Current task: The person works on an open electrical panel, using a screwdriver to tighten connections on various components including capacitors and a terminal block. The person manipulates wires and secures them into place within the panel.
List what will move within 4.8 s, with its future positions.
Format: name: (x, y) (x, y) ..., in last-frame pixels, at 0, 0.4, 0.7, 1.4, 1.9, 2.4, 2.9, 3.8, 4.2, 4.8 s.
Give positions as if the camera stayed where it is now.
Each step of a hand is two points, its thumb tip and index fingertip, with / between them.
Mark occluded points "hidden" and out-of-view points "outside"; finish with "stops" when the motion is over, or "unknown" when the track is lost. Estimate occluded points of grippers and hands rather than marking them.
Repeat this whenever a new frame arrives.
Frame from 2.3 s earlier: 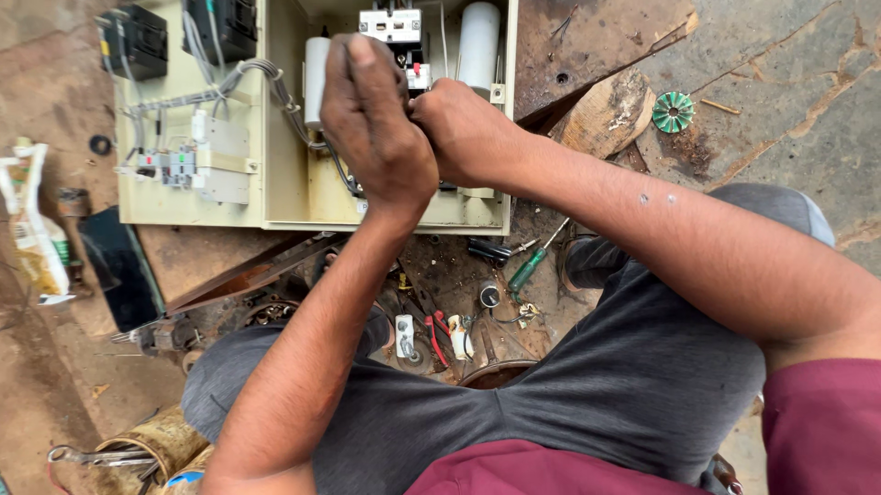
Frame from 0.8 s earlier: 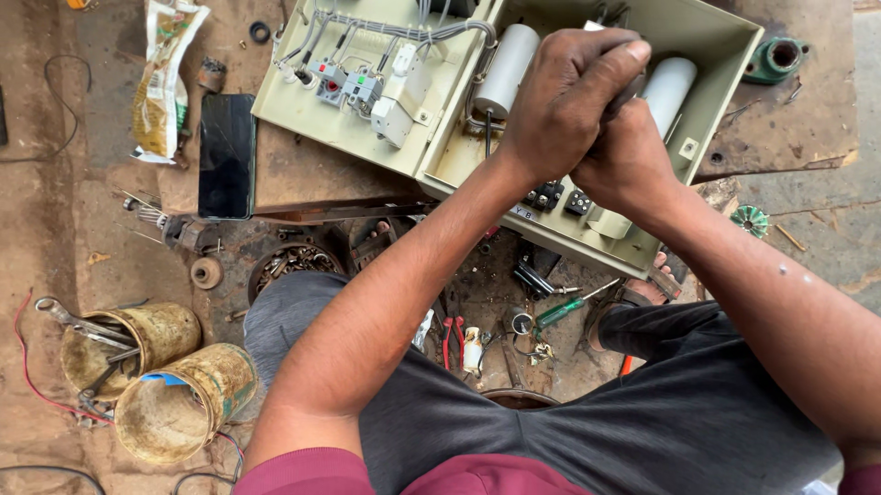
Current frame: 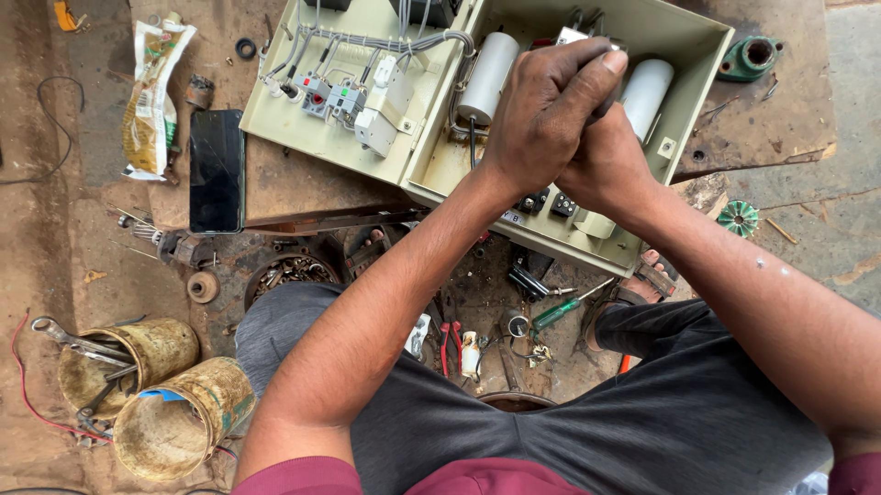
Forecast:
large green-handled screwdriver: (606, 100) (584, 79) (598, 92) (796, 51) (686, 39) (561, 100) (565, 116) (597, 111) (612, 150) (604, 151)
left hand: (618, 53)/(602, 96) (570, 59)/(571, 102) (602, 46)/(580, 103) (498, 189)/(493, 156) (470, 185)/(475, 172) (476, 93)/(472, 101) (458, 130)/(465, 126) (613, 183)/(616, 169) (585, 200)/(598, 192) (571, 199)/(573, 194)
right hand: (537, 143)/(542, 132) (533, 144)/(539, 145) (535, 143)/(542, 155) (776, 56)/(783, 32) (641, 108)/(675, 52) (564, 169)/(580, 139) (557, 199)/(580, 157) (610, 151)/(626, 102) (610, 178)/(651, 120) (606, 179)/(655, 133)

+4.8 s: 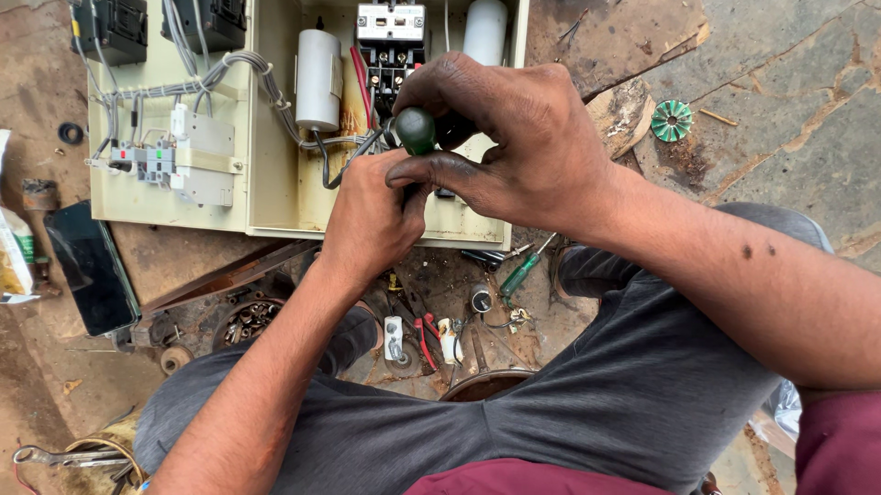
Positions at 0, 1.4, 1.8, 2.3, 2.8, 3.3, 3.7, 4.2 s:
large green-handled screwdriver: (414, 132) (447, 145) (444, 140) (447, 139) (449, 149) (446, 158) (457, 158) (277, 69)
left hand: (428, 182)/(427, 177) (449, 183)/(459, 175) (434, 184)/(445, 175) (438, 189)/(443, 180) (431, 193)/(453, 178) (440, 182)/(444, 185) (458, 178)/(458, 164) (352, 112)/(359, 102)
right hand: (402, 172)/(417, 110) (428, 176)/(405, 129) (420, 184)/(427, 112) (425, 182)/(435, 112) (417, 191)/(435, 123) (417, 186)/(431, 133) (437, 195)/(416, 154) (501, 36)/(504, 7)

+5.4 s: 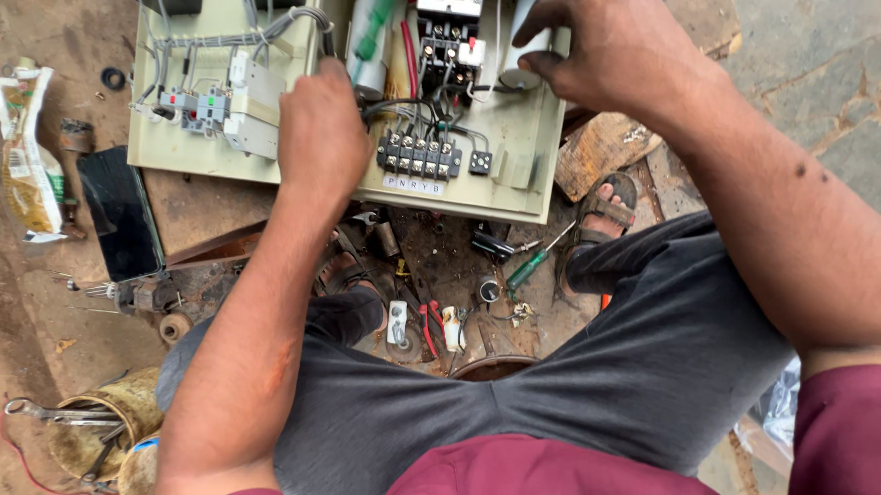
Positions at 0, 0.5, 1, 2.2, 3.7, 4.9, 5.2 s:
large green-handled screwdriver: (366, 41) hidden hidden (430, 126) (452, 53) outside outside
black cylindrical capacitor: (490, 246) (490, 246) (488, 245) (508, 119) (508, 143) stops
black capacitor lead wire: hidden hidden hidden hidden (447, 189) (424, 180) (438, 153)
right hand: (539, 66)/(535, 42) (585, 240)/(593, 228) (500, 249)/(502, 235) (534, 112)/(509, 89) (492, 79)/outside outside (518, 7)/outside

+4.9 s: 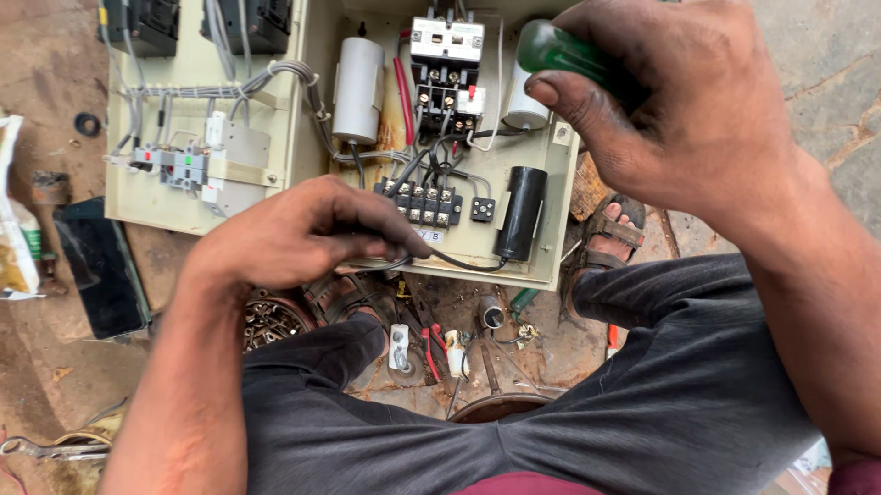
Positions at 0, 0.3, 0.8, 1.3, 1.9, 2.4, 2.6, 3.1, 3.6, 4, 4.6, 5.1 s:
large green-handled screwdriver: (585, 66) (592, 64) (607, 168) (597, 249) (605, 274) (623, 208) (619, 274) (623, 222) (621, 235) (628, 206) (619, 278) (623, 285)
black capacitor lead wire: (447, 258) (462, 231) (470, 240) (484, 255) (493, 263) (535, 231) (539, 230) (539, 224) (545, 223) (494, 247) (525, 239) (542, 239)
left hand: (379, 254)/(423, 245) (450, 204)/(459, 188) (482, 194)/(482, 175) (520, 221)/(522, 210) (520, 225)/(526, 218) (531, 234)/(539, 221) (534, 231)/(537, 215) (528, 223)/(535, 209) (538, 228)/(544, 212) (502, 209)/(522, 190) (532, 248)/(543, 245) (538, 241)/(548, 238)
right hand: (540, 87)/(565, 57) (551, 97)/(576, 68) (549, 166)/(538, 143) (571, 209)/(561, 201) (568, 251)/(552, 207) (575, 229)/(575, 222) (571, 256)/(577, 199) (570, 237)/(585, 232) (577, 218)/(580, 226) (585, 229)/(593, 240) (571, 235)/(559, 218) (580, 253)/(579, 219)

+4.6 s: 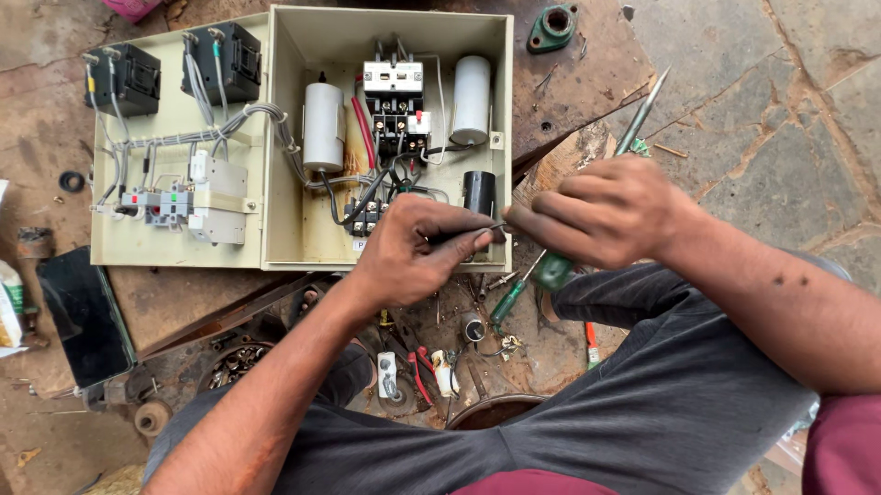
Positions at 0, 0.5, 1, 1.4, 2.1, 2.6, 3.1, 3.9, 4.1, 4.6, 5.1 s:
large green-handled screwdriver: (564, 256) (569, 262) (584, 203) (560, 247) (462, 244) (468, 171) (430, 287) (454, 186) (457, 173) (562, 94) (544, 120)
black capacitor lead wire: (475, 231) (490, 230) (490, 212) (494, 216) (407, 193) (430, 259) (410, 203) (440, 258) (444, 264) (438, 274) (435, 275)
left hand: (484, 240)/(495, 236) (489, 233)/(498, 229) (488, 220)/(498, 208) (488, 219)/(496, 209) (398, 146)/(418, 154) (426, 220)/(425, 210) (420, 194)/(420, 198) (435, 205)/(430, 206) (444, 220)/(438, 212) (419, 225)/(422, 223) (419, 230)/(420, 224)
right hand: (518, 225)/(505, 211) (528, 240)/(523, 210) (543, 191)/(532, 173) (522, 243)/(522, 208) (431, 263)/(407, 232) (448, 206)/(465, 187) (431, 285)/(387, 260) (466, 192)/(462, 178) (458, 189)/(477, 180) (566, 103)/(546, 108) (565, 121)/(543, 124)

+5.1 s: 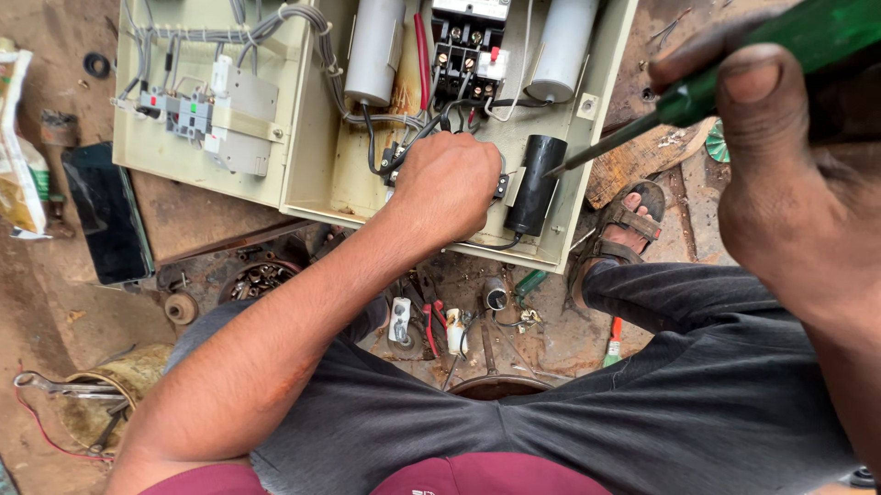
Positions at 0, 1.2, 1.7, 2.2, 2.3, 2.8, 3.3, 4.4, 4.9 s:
large green-handled screwdriver: (695, 99) (593, 144) (577, 154) (562, 167) (558, 168) (545, 187) (561, 181) (531, 194) (534, 191)
left hand: (467, 191)/(471, 184) (481, 189)/(483, 181) (481, 181)/(485, 172) (480, 177)/(488, 157) (480, 177)/(489, 158) (488, 194)/(485, 176) (480, 191)/(482, 180) stops
right hand: (737, 109)/(684, 101) (572, 158)/(612, 95) (543, 170)/(567, 115) (539, 194)/(548, 138) (538, 196)/(544, 140) (528, 215)/(529, 160) (537, 210)/(526, 145) (541, 228)/(536, 180) (542, 214)/(540, 145)

